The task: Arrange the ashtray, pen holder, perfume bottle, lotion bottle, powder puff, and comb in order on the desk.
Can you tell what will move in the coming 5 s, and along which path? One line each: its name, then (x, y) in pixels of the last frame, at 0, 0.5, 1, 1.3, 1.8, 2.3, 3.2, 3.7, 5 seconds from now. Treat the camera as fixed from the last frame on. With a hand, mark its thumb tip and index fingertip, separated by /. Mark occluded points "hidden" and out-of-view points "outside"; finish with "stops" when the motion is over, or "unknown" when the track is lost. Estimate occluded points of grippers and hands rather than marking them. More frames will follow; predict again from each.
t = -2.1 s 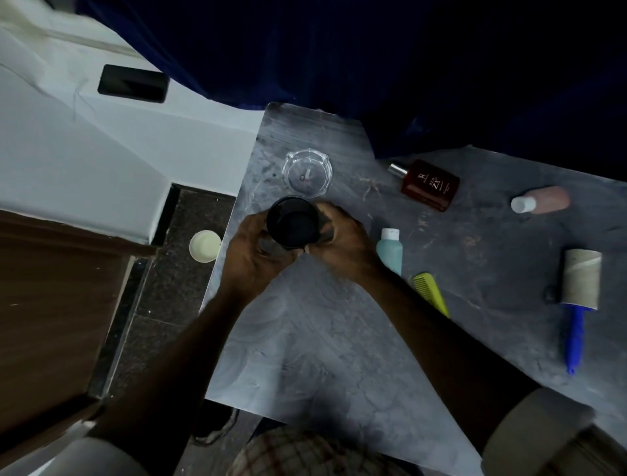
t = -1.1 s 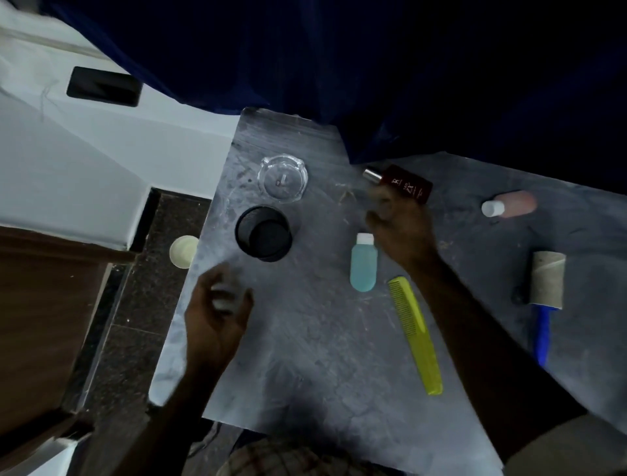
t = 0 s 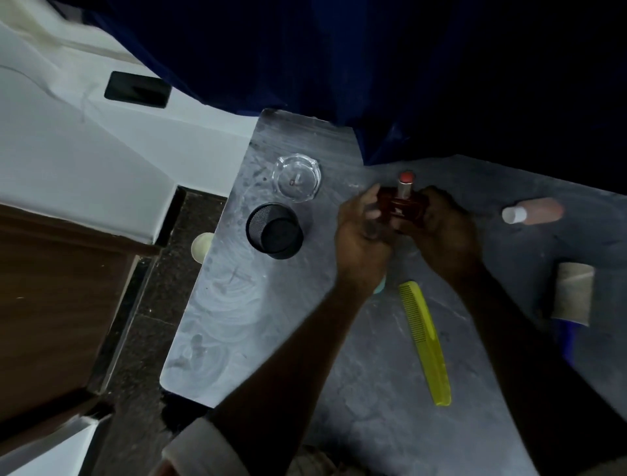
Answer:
dark red perfume bottle: (403, 201) (356, 174) (354, 173) stops
light blue lotion bottle: (380, 286) (380, 286) (380, 286) (380, 286) (380, 286) (380, 286) (362, 219) (340, 205) (339, 209)
left hand: (383, 228)/(374, 197) (334, 179)/(338, 164) (346, 195)/(342, 161) (340, 200)/(325, 168) (341, 198)/(323, 164) (360, 251)/(352, 240) (346, 236)/(337, 216) (345, 221)/(324, 205) (369, 273)/(345, 238)
right hand: (390, 224)/(406, 203) (356, 187)/(369, 171) (356, 185)/(367, 169) (355, 186)/(365, 170) (354, 188)/(365, 172) (388, 251)/(397, 247) (367, 230)/(385, 207) (347, 210)/(351, 190) (373, 232)/(385, 208)

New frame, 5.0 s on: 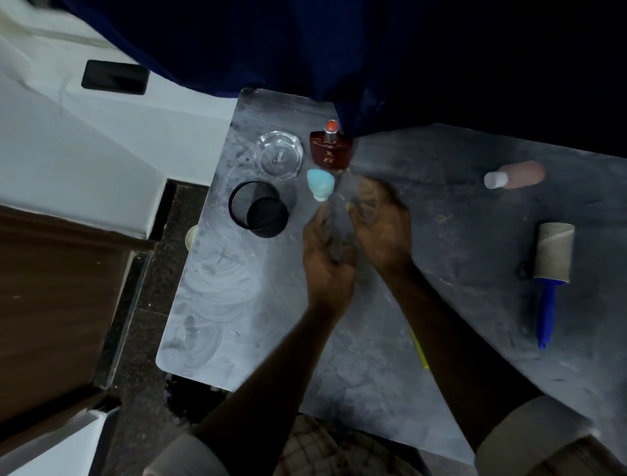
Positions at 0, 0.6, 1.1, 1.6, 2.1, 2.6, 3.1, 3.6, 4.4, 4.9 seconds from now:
pink bottle with white cap: (515, 176) (536, 178) (488, 194) (323, 216) (312, 215) (308, 216) stops
yellow comb: (419, 348) (419, 348) (419, 348) (419, 348) (419, 348) (419, 348) (419, 348) (419, 348) (419, 348) (411, 309)
left hand: (350, 242)/(325, 211) (528, 187)/(519, 164) (490, 216)/(470, 192) (340, 237)/(310, 214) (333, 239)/(301, 213) (329, 239)/(296, 214) (331, 238)/(296, 213) (329, 241)/(295, 215) (323, 270)/(293, 246) (392, 308)/(395, 296)
right hand: (353, 203)/(364, 179) (527, 257)/(529, 241) (502, 228)/(506, 214) (334, 222)/(331, 210) (321, 220)/(321, 200) (316, 221)/(317, 207) (317, 222)/(318, 207) (315, 224)/(317, 211) (356, 237)/(360, 215) (412, 305)/(424, 296)

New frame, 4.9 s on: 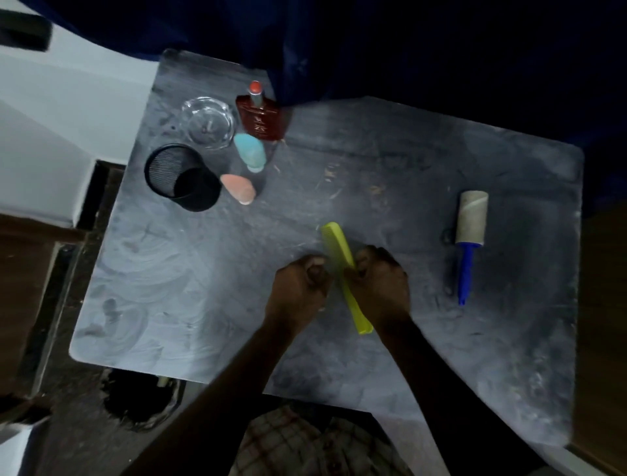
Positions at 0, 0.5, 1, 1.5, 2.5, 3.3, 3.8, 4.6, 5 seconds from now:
yellow comb: (347, 278) (329, 263) (294, 178) (295, 179) (292, 179) (300, 184) stops
left hand: (326, 276)/(330, 265) (313, 256)/(319, 246) (293, 234)/(287, 207) (291, 244)/(291, 214) (285, 254)/(286, 218) (289, 258)/(287, 221) (292, 261)/(289, 223) (403, 283)/(410, 258) (452, 288)/(450, 271)
right hand: (347, 272)/(358, 264) (334, 253)/(343, 255) (301, 165)/(307, 160) (304, 164)/(314, 155) (290, 168)/(308, 152) (294, 171)/(301, 164) (290, 168)/(296, 163) (481, 274)/(494, 278) (465, 282)/(462, 281)

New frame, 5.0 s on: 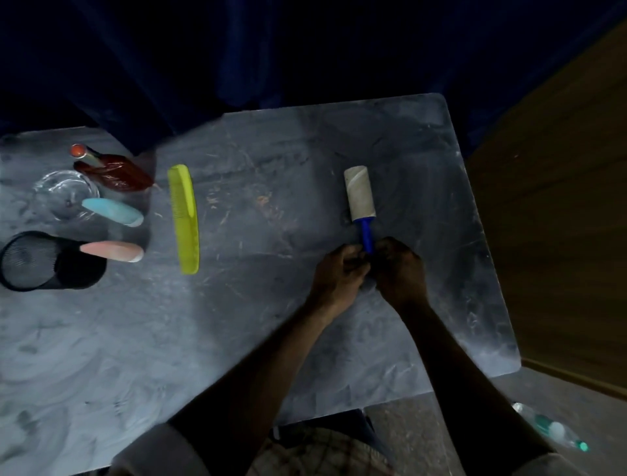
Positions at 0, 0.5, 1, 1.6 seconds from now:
lint roller with blue handle: (362, 211) (248, 209) (214, 207) (214, 208)
left hand: (362, 266)/(360, 250) (254, 280)/(254, 253) (211, 270)/(210, 245) (207, 267)/(205, 242)
right hand: (370, 256)/(371, 256) (250, 252)/(263, 259) (214, 248)/(225, 256) (213, 249)/(221, 254)

